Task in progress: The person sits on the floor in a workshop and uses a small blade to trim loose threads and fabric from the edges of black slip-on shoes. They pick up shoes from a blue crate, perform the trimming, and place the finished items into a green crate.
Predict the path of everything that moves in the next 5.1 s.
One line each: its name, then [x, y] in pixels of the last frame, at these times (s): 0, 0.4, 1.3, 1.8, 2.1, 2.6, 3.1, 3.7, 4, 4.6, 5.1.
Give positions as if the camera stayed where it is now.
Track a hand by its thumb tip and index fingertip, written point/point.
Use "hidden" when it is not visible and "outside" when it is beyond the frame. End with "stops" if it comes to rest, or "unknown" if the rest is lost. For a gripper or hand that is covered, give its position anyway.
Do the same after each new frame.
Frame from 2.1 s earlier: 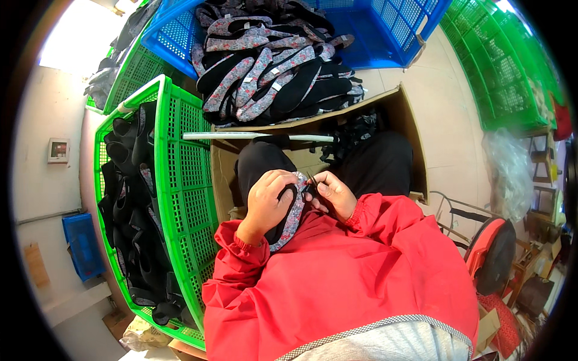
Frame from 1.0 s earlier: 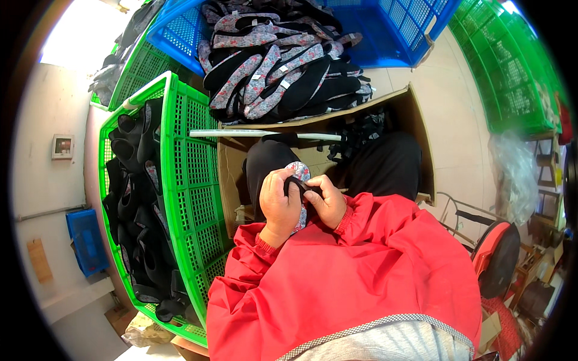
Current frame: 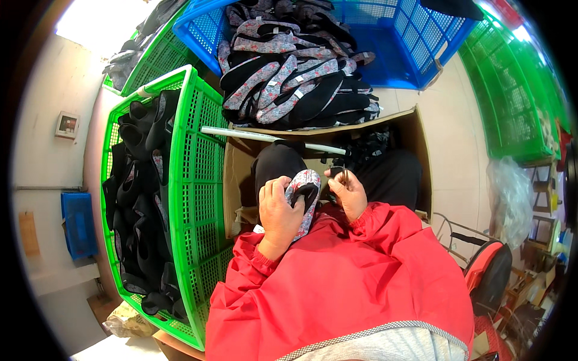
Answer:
black slip-on shoe with floral insole: [303, 202] [303, 204] [328, 175] [314, 201] [307, 221] [322, 211] [323, 203] [287, 196] stops
small black thread snips: [343, 175] [329, 173] [339, 143] [329, 167] [326, 170] [322, 175] [311, 173] [326, 185] [325, 189] [322, 192] [316, 183]
left hand: [297, 197]/[288, 181] [296, 197]/[291, 189] [316, 166]/[315, 141] [305, 189]/[308, 165] [300, 208]/[302, 202] [308, 207]/[323, 198] [312, 210]/[322, 187] [297, 199]/[282, 164] [299, 195]/[281, 162] [292, 200]/[274, 170] [297, 199]/[280, 193]
right hand: [329, 182]/[332, 181] [312, 196]/[317, 175] [334, 155]/[327, 141] [331, 179]/[321, 168] [330, 204]/[320, 202] [315, 194]/[309, 190] [311, 188]/[303, 186] [313, 201]/[313, 192] [309, 202]/[316, 196] [310, 200]/[318, 197] [303, 191]/[304, 182]

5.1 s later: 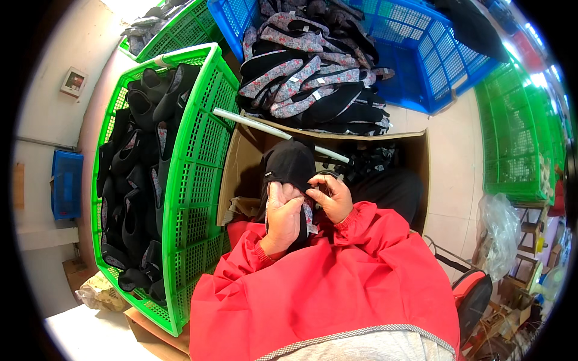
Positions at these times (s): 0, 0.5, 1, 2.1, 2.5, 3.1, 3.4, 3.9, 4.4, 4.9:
black slip-on shoe with floral insole: [294, 190] [292, 191] [294, 207] [293, 201] [293, 202] [292, 197] [290, 197] [298, 205] [288, 196] [292, 197]
small black thread snips: [323, 186] [334, 181] [331, 185] [314, 184] [311, 184] [320, 188] [324, 192] stops
left hand: [303, 199]/[288, 190] [304, 198]/[294, 178] [305, 191]/[306, 182] [303, 170]/[300, 167] [304, 169]/[302, 166] [282, 154]/[278, 153] [261, 140]/[257, 139] [316, 160]/[318, 156] [269, 181]/[266, 166] [285, 191]/[278, 184]
right hand: [309, 191]/[312, 183] [317, 188]/[320, 188] [314, 190]/[317, 191] [314, 191]/[316, 182] [313, 189]/[314, 182] [321, 187]/[319, 181] [325, 194]/[325, 186] [325, 196]/[327, 190] [313, 204]/[319, 195] [316, 201]/[320, 196]

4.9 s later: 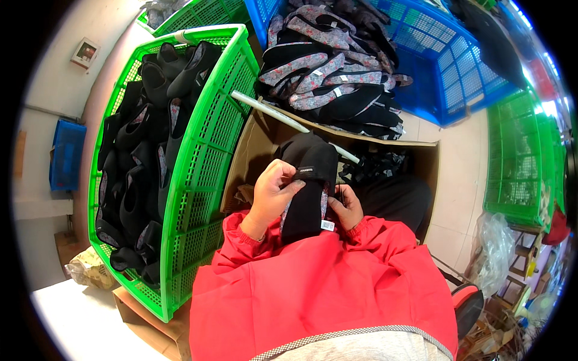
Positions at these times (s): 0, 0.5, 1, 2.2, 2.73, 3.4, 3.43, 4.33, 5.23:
black slip-on shoe with floral insole: [306, 191] [308, 195] [304, 193] [284, 170] [283, 169] [289, 188] stops
small black thread snips: [338, 194] [337, 195] [335, 197] [351, 196] [352, 195] [351, 192] [353, 190] [349, 188] [351, 183]
left hand: [302, 184]/[295, 176] [293, 189]/[291, 185] [282, 181]/[279, 176] [243, 166]/[246, 156] [245, 166]/[248, 157] [309, 199]/[310, 194] [309, 200]/[310, 195] [311, 199]/[312, 195] [316, 200]/[315, 195]
right hand: [328, 197]/[333, 193] [329, 201]/[330, 194] [328, 201]/[331, 193] [337, 202]/[338, 188] [338, 201]/[337, 189] [344, 198]/[336, 197] [347, 195]/[337, 195] [348, 196]/[344, 179] [342, 200]/[340, 183]

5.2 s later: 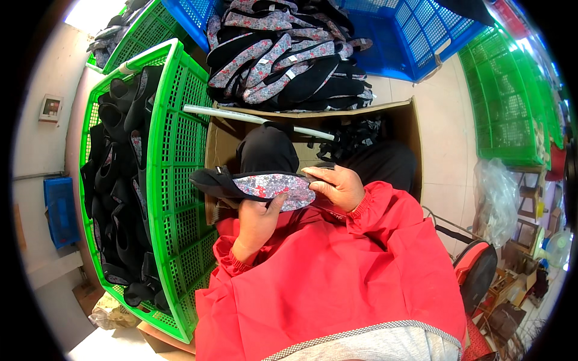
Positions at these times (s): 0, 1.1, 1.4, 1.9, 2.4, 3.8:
black slip-on shoe with floral insole: [256, 188] [256, 187] [256, 187] [257, 186] [259, 189] [357, 163]
small black thread snips: [318, 168] [317, 167] [317, 167] [314, 170] [299, 167] hidden
left hand: [285, 195]/[283, 190] [286, 196]/[283, 192] [287, 195]/[284, 192] [285, 195]/[284, 192] [291, 204]/[288, 198] [349, 155]/[352, 148]
right hand: [313, 188]/[306, 170] [311, 186]/[305, 170] [311, 186]/[305, 169] [315, 177]/[311, 166] [296, 181]/[295, 179] [371, 179]/[375, 160]

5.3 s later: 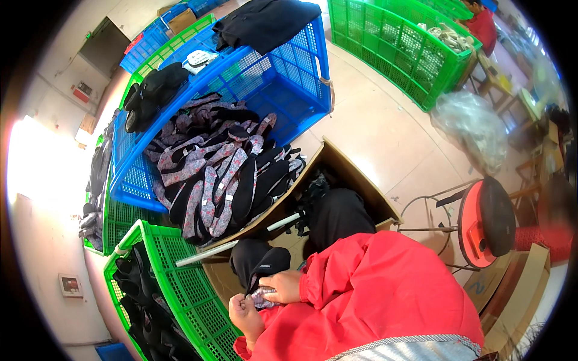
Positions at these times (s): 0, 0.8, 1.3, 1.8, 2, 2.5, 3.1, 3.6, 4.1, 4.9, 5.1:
black slip-on shoe with floral insole: [268, 276] [249, 277] [248, 276] [252, 272] [248, 272] [246, 273] [243, 274] [245, 268] [244, 258] stops
small black thread snips: hidden hidden [246, 251] [253, 255] [256, 257] [263, 262] [268, 250] [272, 258] [268, 259] [263, 263] [269, 261]
left hand: [247, 297]/[247, 298] [252, 295]/[246, 293] [253, 292]/[248, 290] [252, 292]/[249, 298] [243, 294]/[238, 299] [235, 289]/[232, 288] [257, 284]/[243, 276] [251, 280]/[240, 273] [229, 258]/[225, 259] [231, 259]/[229, 257] [227, 262]/[226, 263]
right hand: [266, 297]/[263, 286] [236, 271]/[244, 267] [239, 263]/[246, 258] [243, 263]/[251, 255] [246, 269]/[249, 267] [254, 274]/[251, 266] [262, 264]/[259, 262] [276, 265]/[262, 257] [273, 266]/[260, 261] [269, 269]/[257, 264] [273, 268]/[263, 265]

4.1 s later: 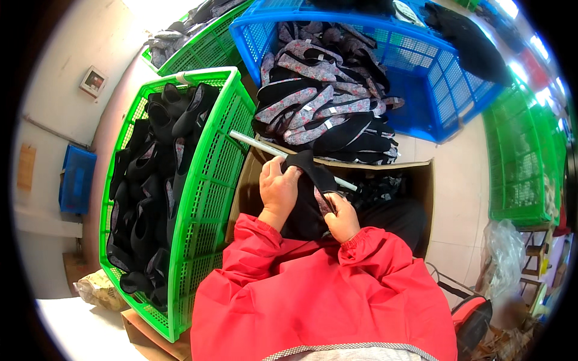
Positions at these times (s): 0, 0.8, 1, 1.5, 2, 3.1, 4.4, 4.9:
black slip-on shoe with floral insole: [312, 184] [311, 188] [311, 188] [309, 213] [308, 215] [173, 174] hidden hidden
small black thread snips: [331, 204] [324, 203] [330, 205] [352, 213] [346, 214] [393, 182] [421, 227] [417, 231]
left hand: [299, 172]/[295, 169] [288, 173]/[286, 169] [287, 173]/[284, 172] [266, 173]/[273, 156] [279, 177]/[274, 167] [165, 213]/[157, 204] [284, 164]/[284, 150] [326, 150]/[317, 148]
right hand: [329, 213]/[323, 199] [324, 212]/[316, 199] [328, 215]/[322, 204] [342, 226]/[335, 215] [348, 221]/[338, 209] [384, 180]/[382, 171] [415, 222]/[416, 213] [411, 225]/[413, 217]

